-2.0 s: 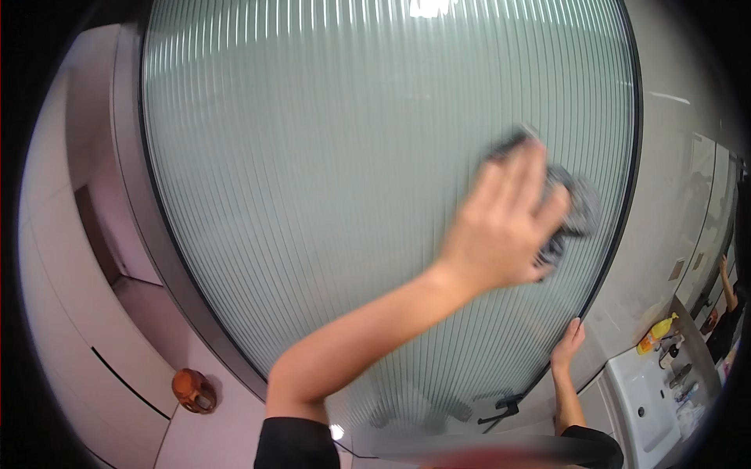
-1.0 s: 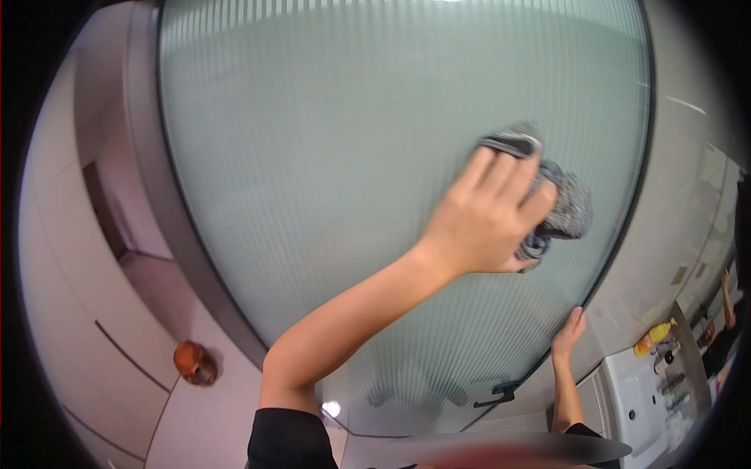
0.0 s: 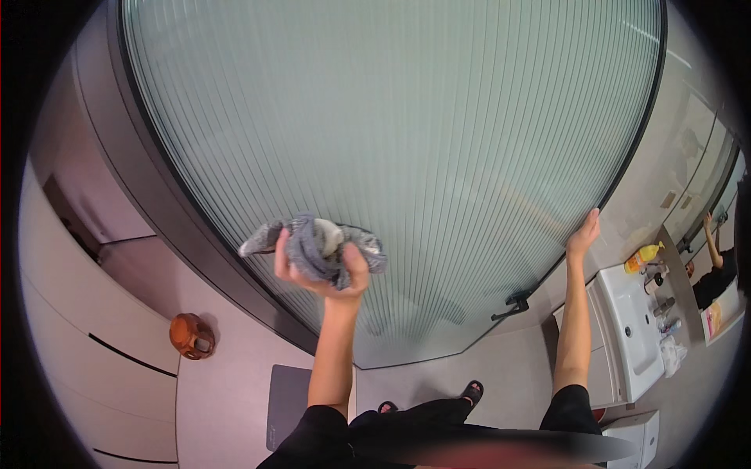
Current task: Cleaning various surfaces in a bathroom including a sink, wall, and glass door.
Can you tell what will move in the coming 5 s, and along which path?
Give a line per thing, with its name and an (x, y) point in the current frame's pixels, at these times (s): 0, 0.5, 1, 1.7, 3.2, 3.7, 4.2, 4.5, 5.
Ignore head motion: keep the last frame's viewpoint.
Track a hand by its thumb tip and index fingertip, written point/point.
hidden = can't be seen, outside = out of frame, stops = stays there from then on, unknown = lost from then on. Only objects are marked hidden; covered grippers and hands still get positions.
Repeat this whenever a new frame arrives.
grey and white cleaning cloth: (322, 250) (456, 248) (449, 304) (512, 313) (498, 319) (499, 322) (500, 326) (507, 322) (508, 322)
left hand: (348, 243)/(303, 239) (460, 264)/(456, 253) (462, 314)/(447, 301) (515, 325)/(515, 308) (503, 326)/(492, 314) (506, 332)/(497, 317) (504, 335)/(497, 321) (513, 332)/(506, 317) (513, 332)/(504, 317)
right hand: (596, 210)/(584, 220) (598, 211)/(585, 222) (587, 214)/(578, 225) (581, 222)/(569, 215) (576, 220)/(558, 211) (582, 223)/(565, 218) stops

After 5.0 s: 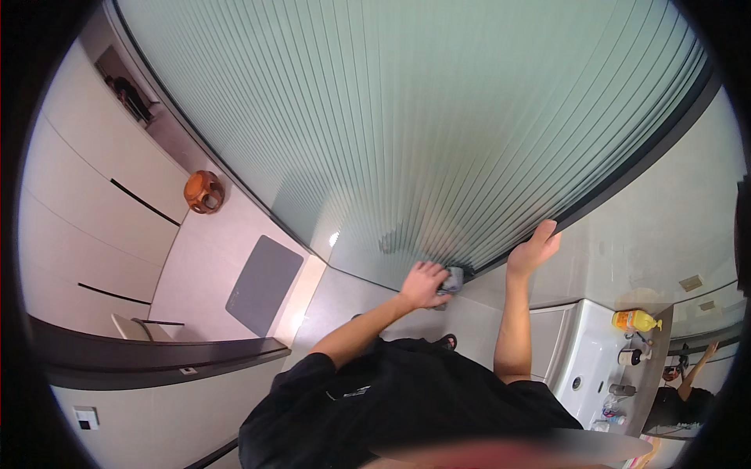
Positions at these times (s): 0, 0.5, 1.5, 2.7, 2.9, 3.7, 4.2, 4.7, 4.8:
grey and white cleaning cloth: (448, 283) (441, 283) (441, 282) (425, 276) (439, 279) (446, 281) (446, 280) (429, 277) (430, 279)
left hand: (448, 297)/(447, 275) (441, 296)/(440, 276) (440, 295)/(438, 275) (428, 289)/(425, 270) (441, 293)/(436, 275) (444, 293)/(440, 275) (441, 290)/(438, 273) (431, 292)/(428, 273) (432, 293)/(429, 274)

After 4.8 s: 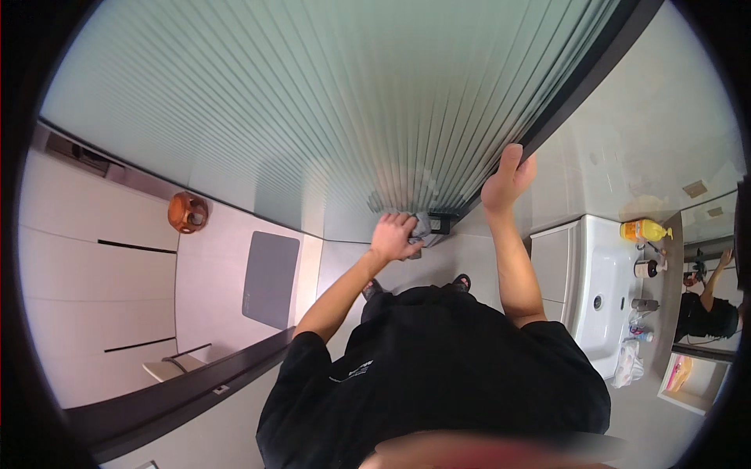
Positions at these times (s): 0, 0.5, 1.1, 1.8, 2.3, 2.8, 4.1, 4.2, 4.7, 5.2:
grey and white cleaning cloth: (417, 231) (427, 232) (433, 233) (438, 230) (434, 226) (440, 223) (426, 235) (416, 229) (420, 234) (411, 233)
left hand: (423, 244)/(414, 226) (430, 246)/(421, 230) (435, 247)/(426, 229) (442, 244)/(430, 224) (448, 242)/(435, 222) (448, 243)/(441, 221) (420, 247)/(411, 229) (418, 245)/(409, 227) (427, 248)/(419, 232) (417, 247)/(407, 233)
right hand: (513, 144)/(506, 131) (511, 149)/(504, 135) (521, 155)/(509, 154) (520, 144)/(510, 130) (533, 136)/(517, 131) (541, 131)/(524, 126) (463, 151)/(477, 144) (496, 160)/(492, 141) (522, 147)/(504, 149) (523, 148)/(507, 160)

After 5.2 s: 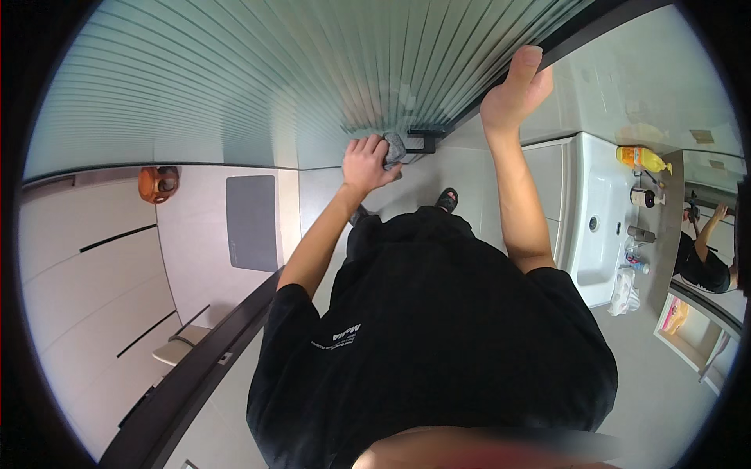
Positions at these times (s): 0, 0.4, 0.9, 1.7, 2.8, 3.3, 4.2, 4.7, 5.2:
grey and white cleaning cloth: (390, 151) (393, 148) (399, 147) (371, 183) (377, 308) (379, 336) (362, 436) (365, 446) (349, 462)
left hand: (399, 167)/(385, 152) (404, 164)/(391, 147) (407, 165)/(394, 148) (376, 186)/(362, 178) (368, 311)/(382, 310) (395, 354)/(389, 348) (372, 448)/(371, 445) (376, 466)/(368, 459) outside
right hand: (537, 47)/(509, 62) (535, 45)/(510, 47) (543, 49)/(512, 42) (568, 49)/(555, 29) (228, 344)/(226, 348) (267, 375)/(266, 381) (326, 424)/(324, 423) (341, 429)/(336, 431) (343, 448)/(340, 453)

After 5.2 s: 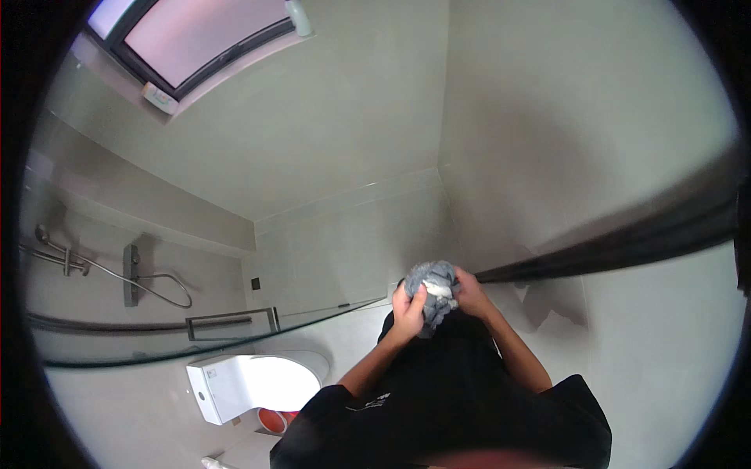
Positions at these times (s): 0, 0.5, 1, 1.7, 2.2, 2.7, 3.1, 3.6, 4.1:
grey and white cleaning cloth: (432, 292) (392, 297) (361, 260) (270, 93) (280, 85) (280, 85) (262, 85) (249, 89) (326, 71)
left hand: (418, 286)/(426, 281) (356, 313)/(378, 299) (334, 271)/(339, 267) (244, 102)/(247, 104) (266, 100)/(258, 84) (268, 94)/(256, 77) (248, 97)/(235, 80) (241, 116)/(232, 89) (324, 95)/(309, 68)
right hand: (442, 297)/(439, 274) (411, 281)/(410, 269) (390, 245)/(390, 234) (312, 64)/(304, 48) (295, 95)/(301, 72) (297, 96)/(304, 87) (278, 88)/(283, 78) (245, 104)/(252, 79) (335, 83)/(343, 60)

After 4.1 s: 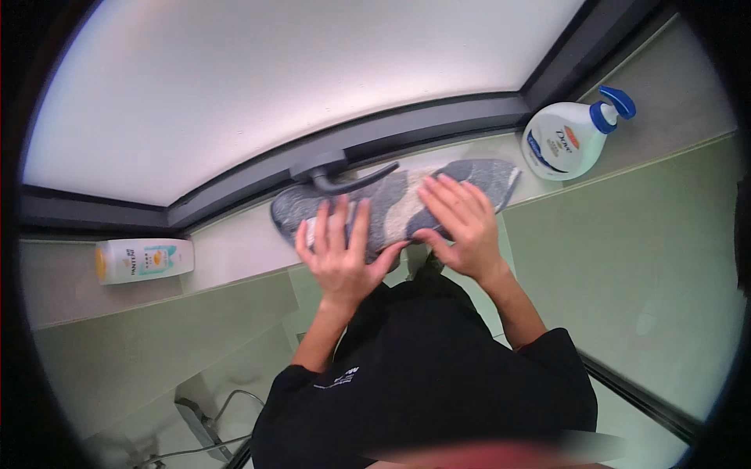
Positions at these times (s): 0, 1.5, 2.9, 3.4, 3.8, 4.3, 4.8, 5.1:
grey and white cleaning cloth: (393, 209) (368, 204) (382, 202) (482, 171) (450, 186) (362, 213) (459, 182) (479, 179)
left hand: (398, 243)/(363, 203) (370, 242)/(333, 207) (377, 249)/(346, 204) (484, 211)/(464, 164) (444, 228)/(428, 179) (347, 263)/(323, 218) (449, 228)/(432, 175) (472, 221)/(455, 169)
right hand: (418, 235)/(421, 193) (377, 235)/(390, 186) (400, 217)/(406, 182) (504, 171)/(508, 149) (476, 187)/(480, 164) (370, 251)/(373, 200) (468, 211)/(483, 157) (486, 209)/(502, 153)

